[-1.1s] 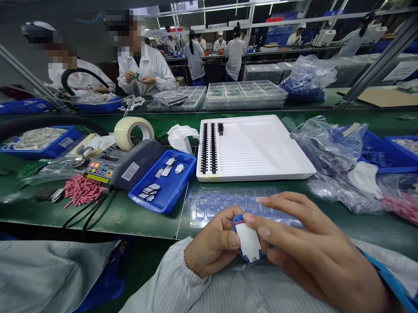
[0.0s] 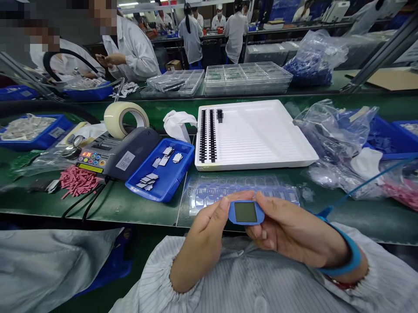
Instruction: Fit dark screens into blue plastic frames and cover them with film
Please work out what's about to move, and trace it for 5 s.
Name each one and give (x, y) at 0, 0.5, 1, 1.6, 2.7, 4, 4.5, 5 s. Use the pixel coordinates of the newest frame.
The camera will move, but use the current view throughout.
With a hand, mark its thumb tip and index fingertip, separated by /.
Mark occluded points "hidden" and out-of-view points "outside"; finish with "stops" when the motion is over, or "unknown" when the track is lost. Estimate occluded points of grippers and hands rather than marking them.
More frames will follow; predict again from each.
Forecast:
blue plastic frame with screen and white backing: (246, 212) (230, 205) (228, 191) (238, 177) (238, 177) (240, 178) (240, 178) (257, 186)
left hand: (226, 197)/(246, 194) (217, 193)/(237, 192) (221, 183)/(231, 186) (232, 173)/(242, 175) (232, 173)/(241, 173) (230, 173)/(243, 173) (230, 176)/(241, 168) (253, 199)/(263, 180)
right hand: (252, 192)/(249, 215) (235, 195)/(256, 204) (230, 182)/(254, 185) (253, 204)/(251, 189) (257, 193)/(247, 183) (247, 180)/(239, 172) (246, 183)/(238, 174) (268, 181)/(264, 178)

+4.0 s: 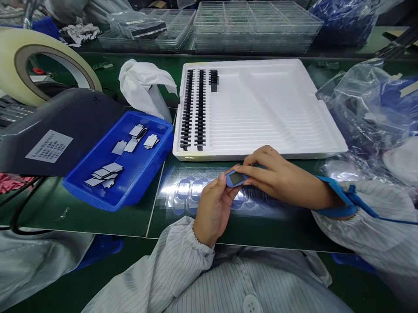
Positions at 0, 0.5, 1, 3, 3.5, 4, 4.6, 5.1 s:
blue plastic frame with screen and white backing: (236, 178) (236, 181) (264, 205) hidden hidden hidden hidden hidden
left hand: (221, 170)/(242, 171) (221, 176)/(239, 164) (261, 242)/(281, 199) (237, 75)/(231, 67) (223, 79)/(219, 71) (366, 146)/(317, 150) unknown
right hand: (246, 182)/(234, 168) (245, 188)/(234, 174) (286, 196)/(284, 196) unknown

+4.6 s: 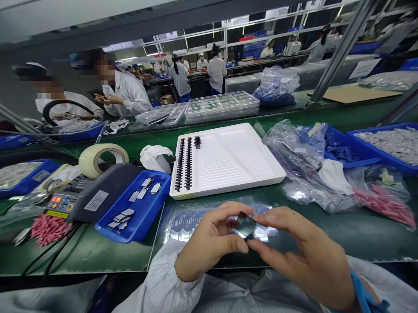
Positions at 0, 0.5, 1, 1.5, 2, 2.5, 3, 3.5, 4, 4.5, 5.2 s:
small dark glass screen: (246, 221) (252, 244) (251, 239) (252, 234) (240, 215) (250, 218) (245, 226) (247, 229) (248, 230) (248, 228) (249, 224)
left hand: (252, 246)/(250, 209) (265, 277)/(251, 233) (262, 268)/(254, 236) (267, 258)/(253, 236) (249, 220)/(243, 212) (260, 231)/(247, 216) (241, 235)/(247, 204) (250, 253)/(239, 205) (251, 260)/(237, 207) (257, 254)/(243, 208) (253, 246)/(237, 204)
right hand: (259, 237)/(260, 224) (269, 228)/(277, 235) (273, 222)/(267, 234) (266, 228)/(261, 236) (307, 212)/(315, 224) (271, 227)/(265, 215) (256, 239)/(270, 211) (260, 221)/(276, 210) (262, 220)/(274, 220) (260, 217)/(261, 223) (264, 225)/(247, 218)

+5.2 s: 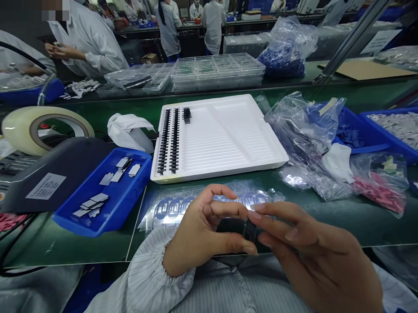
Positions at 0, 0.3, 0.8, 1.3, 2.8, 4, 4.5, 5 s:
small dark glass screen: (250, 230) (252, 232) (239, 219) (245, 214) (401, 269) outside (277, 312) (31, 310)
blue plastic frame: hidden hidden hidden hidden hidden (409, 118) outside outside
left hand: (253, 258)/(235, 202) (254, 260)/(235, 202) (247, 241)/(229, 194) (247, 213)/(239, 190) unknown
right hand: (270, 230)/(249, 224) (273, 228)/(283, 237) (304, 184)/(322, 184) (276, 223)/(283, 189) unknown

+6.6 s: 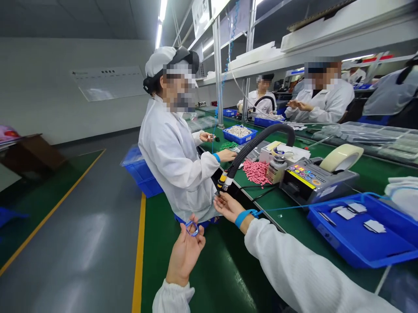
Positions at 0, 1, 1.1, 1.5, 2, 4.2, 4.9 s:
small dark glass screen: (217, 195) (245, 238) (255, 238) (297, 246) (365, 269) outside outside
blue plastic frame: (192, 229) (244, 239) (253, 239) (298, 248) (366, 271) outside outside
left hand: (186, 223)/(192, 217) (235, 234)/(249, 229) (244, 233)/(257, 228) (280, 234)/(301, 238) (341, 261)/(367, 264) outside outside
right hand: (216, 192)/(212, 192) (256, 244)/(249, 216) (267, 242)/(257, 223) (312, 250)/(296, 223) (392, 300)/(379, 242) unknown

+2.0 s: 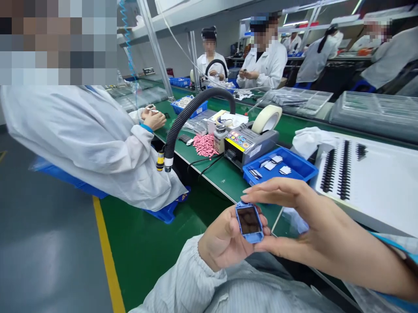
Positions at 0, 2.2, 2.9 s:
small dark glass screen: (249, 220) (377, 228) (348, 229)
blue plastic frame: (250, 222) (378, 232) (350, 232)
left hand: (232, 221)/(256, 212) (308, 245)/(312, 255) (317, 211)/(356, 221)
right hand: (261, 239)/(257, 195) (388, 270)/(402, 193) (356, 259)/(354, 203)

